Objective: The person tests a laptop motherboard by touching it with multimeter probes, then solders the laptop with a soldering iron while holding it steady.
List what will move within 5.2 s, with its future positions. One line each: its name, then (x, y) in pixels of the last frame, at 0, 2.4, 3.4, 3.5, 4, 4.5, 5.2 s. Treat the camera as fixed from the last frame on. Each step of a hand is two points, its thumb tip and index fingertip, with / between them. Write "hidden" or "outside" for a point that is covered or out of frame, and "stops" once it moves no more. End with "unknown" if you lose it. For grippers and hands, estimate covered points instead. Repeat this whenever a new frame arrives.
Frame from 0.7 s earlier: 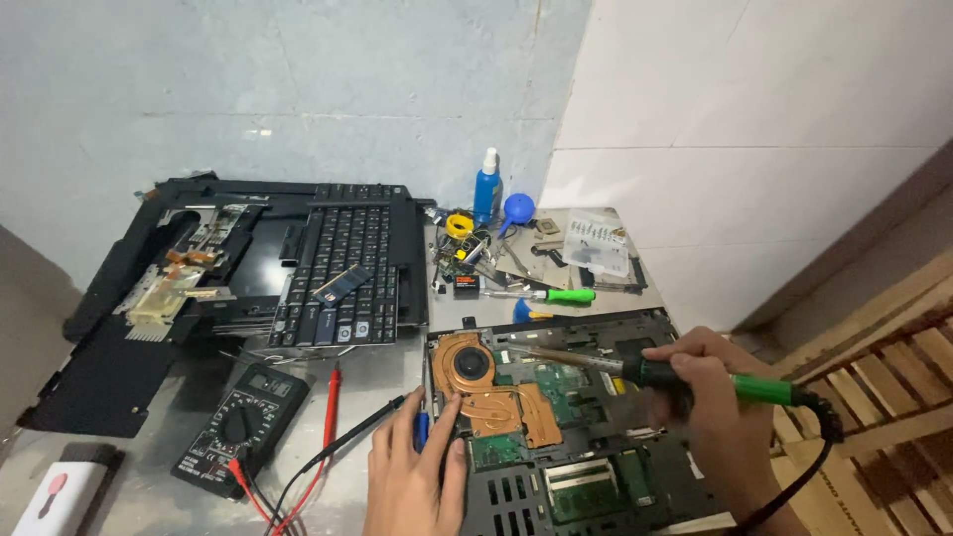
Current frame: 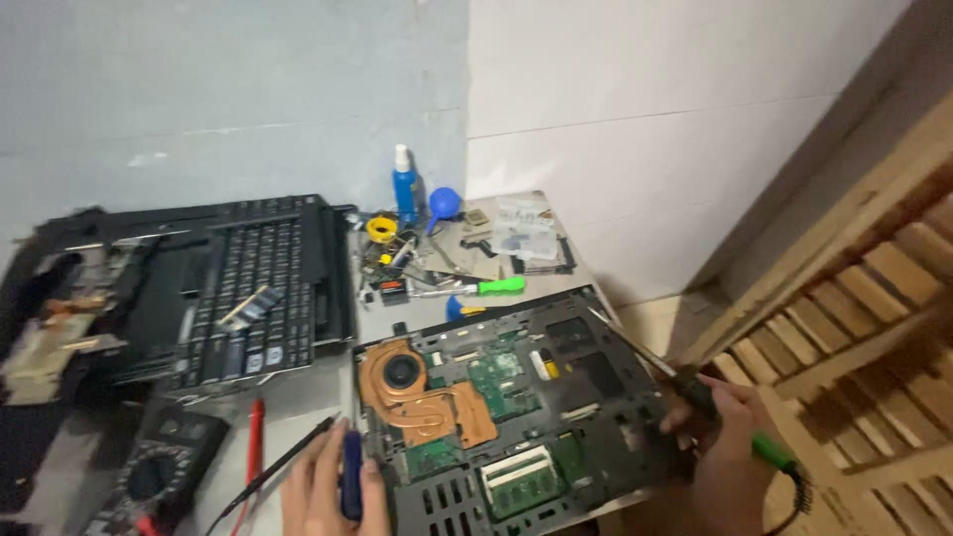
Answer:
green-handled soldering iron: (695, 395) (632, 388) (648, 387) (637, 393) (642, 386) (652, 383) (633, 389)
right hand: (723, 394)/(695, 387) (623, 401)/(634, 389) (639, 405)/(634, 377) (630, 424)/(625, 389) (636, 417)/(633, 389) (650, 406)/(647, 378) (633, 414)/(625, 387)

